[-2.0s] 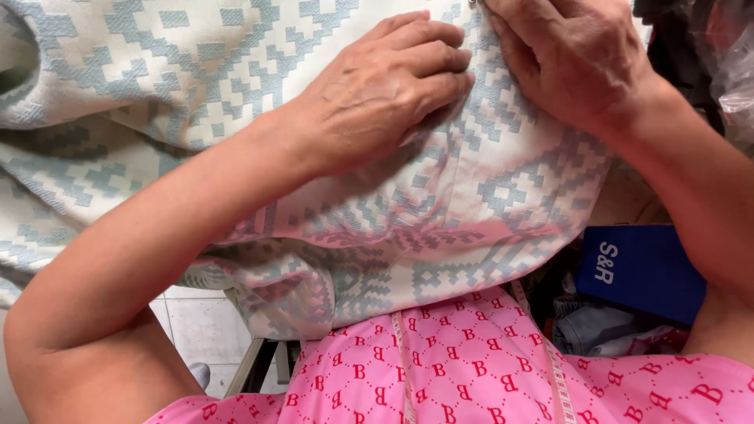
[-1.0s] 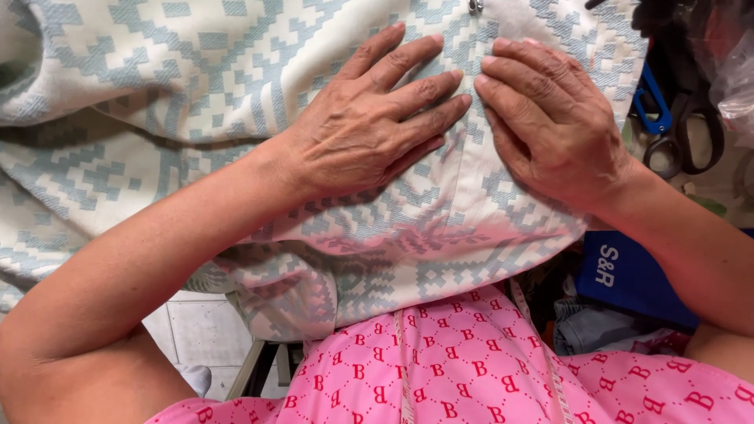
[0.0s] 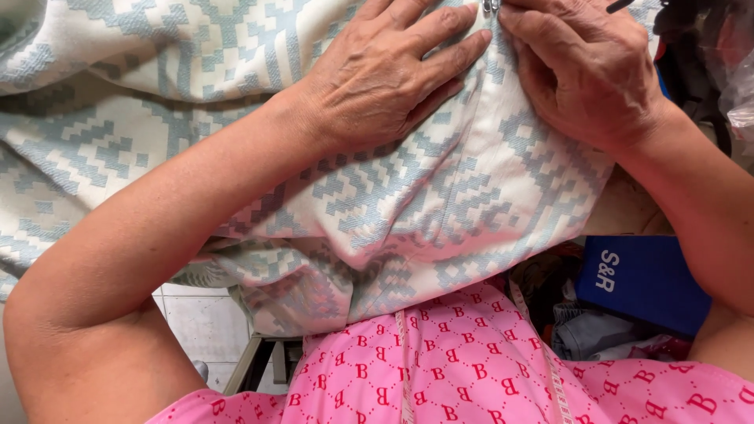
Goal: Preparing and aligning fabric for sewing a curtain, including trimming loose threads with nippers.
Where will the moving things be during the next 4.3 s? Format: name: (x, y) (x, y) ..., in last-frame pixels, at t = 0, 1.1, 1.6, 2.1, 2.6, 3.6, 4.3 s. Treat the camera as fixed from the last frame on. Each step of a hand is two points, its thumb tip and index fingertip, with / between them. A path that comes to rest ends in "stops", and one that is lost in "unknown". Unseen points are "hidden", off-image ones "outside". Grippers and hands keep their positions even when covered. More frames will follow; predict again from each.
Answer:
white and blue patterned curtain fabric: (300, 135) (274, 139) (293, 157) (304, 187) (296, 230) (297, 211) (317, 158)
left hand: (469, 75)/(484, 36) outside (306, 38)/(256, 75) (285, 133)/(204, 55) (254, 103)/outside (481, 172)/(496, 105) (474, 168)/(495, 129)
right hand: (525, 28)/(508, 18) (517, 111)/(508, 65) (432, 321)/(427, 260) (393, 301)/(399, 262) (529, 316)/(517, 291) unknown

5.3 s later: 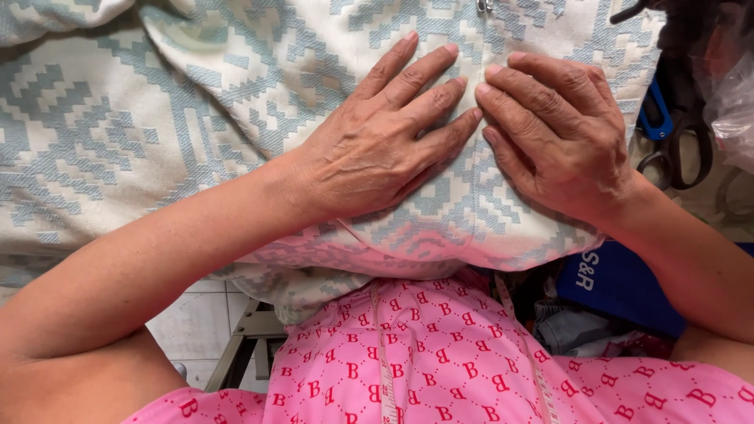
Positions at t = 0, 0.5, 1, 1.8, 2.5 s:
left hand: (459, 139)/(477, 113) (459, 119)/(474, 90) (467, 92)/(479, 62) (461, 179)/(480, 120) (461, 160)/(482, 112)
right hand: (484, 118)/(478, 90) (486, 96)/(478, 66) (490, 69)/(485, 38) (481, 150)/(481, 105) (489, 128)/(486, 99)

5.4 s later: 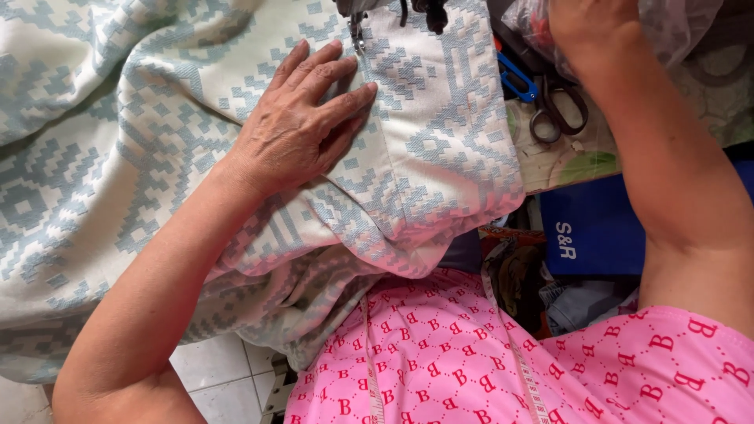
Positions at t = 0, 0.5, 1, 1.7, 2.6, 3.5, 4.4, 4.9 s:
white and blue patterned curtain fabric: (242, 159) (247, 153) (256, 149) (238, 164) (240, 152) (241, 153) (239, 150) (237, 146)
left hand: (360, 115)/(374, 92) (362, 111)/(374, 88) (364, 117)/(376, 89) (376, 163)/(377, 125) (363, 140)/(366, 113) (350, 97)/(353, 70) (368, 141)/(366, 115) (363, 131)/(363, 108)

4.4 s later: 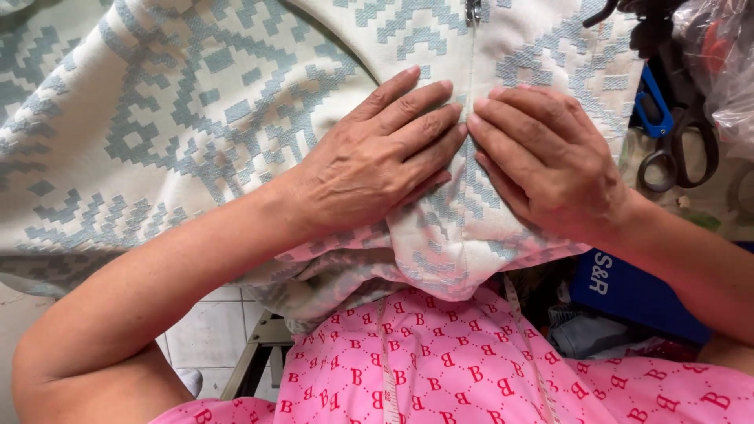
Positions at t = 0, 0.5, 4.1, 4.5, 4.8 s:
white and blue patterned curtain fabric: (295, 135) (292, 129) (296, 248) (291, 188) (297, 157)
left hand: (458, 165)/(465, 129) (457, 152)/(465, 120) (389, 120)/(433, 115) (450, 192)/(477, 138) (446, 180)/(466, 156)
right hand: (470, 143)/(471, 120) (475, 132)/(475, 114) (624, 256)/(597, 234) (476, 218)/(488, 143) (469, 159)/(470, 112)

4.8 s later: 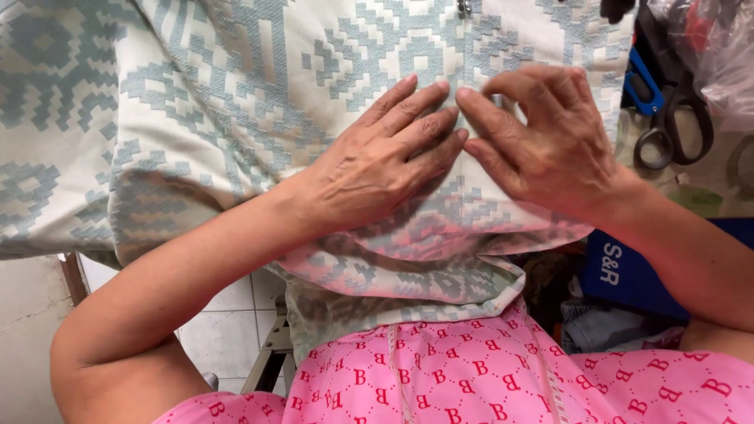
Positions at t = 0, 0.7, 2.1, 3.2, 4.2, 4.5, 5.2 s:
white and blue patterned curtain fabric: (306, 141) (319, 126) (318, 142) (318, 134) (322, 148) (324, 156) (320, 137)
left hand: (445, 158)/(462, 133) (442, 135)/(457, 124) (449, 81)/(455, 76) (445, 130)/(455, 103) (445, 84)/(456, 52) (445, 72)/(458, 51) (447, 141)/(458, 103)
right hand: (466, 137)/(464, 92) (466, 114)/(463, 90) (469, 45)/(462, 28) (465, 105)/(462, 87) (468, 51)/(465, 38) (471, 45)/(467, 30) (469, 104)/(464, 85)

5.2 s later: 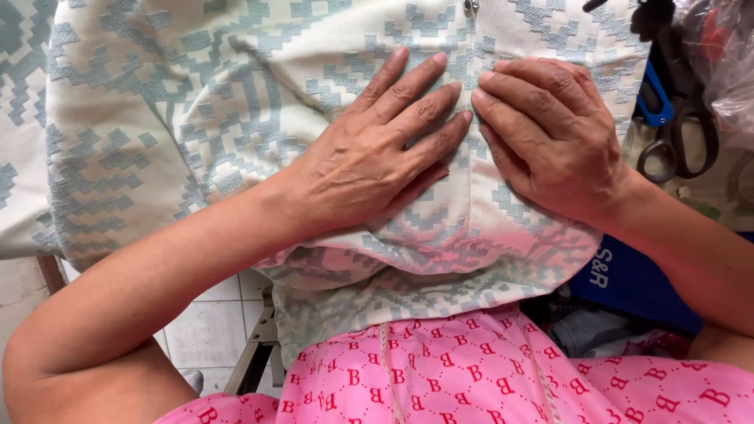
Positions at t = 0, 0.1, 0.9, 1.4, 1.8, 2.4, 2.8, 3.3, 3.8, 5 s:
white and blue patterned curtain fabric: (312, 147) (311, 147) (302, 154) (300, 158) (297, 161) (301, 149) (298, 151) (307, 151) (302, 162) (294, 190)
left hand: (452, 157)/(466, 116) (451, 157)/(466, 116) (447, 124)/(464, 77) (450, 97)/(465, 49) (453, 127)/(477, 85) (454, 131)/(467, 111) (450, 119)/(470, 98) (451, 101)/(469, 81) (456, 93)/(468, 66) unknown
right hand: (476, 116)/(472, 95) (477, 114)/(472, 94) (480, 73)/(470, 56) (488, 41)/(479, 27) (485, 128)/(477, 80) (487, 129)/(480, 95) (488, 114)/(480, 84) (487, 93)/(477, 61) (494, 81)/(483, 48) outside/(531, 372)

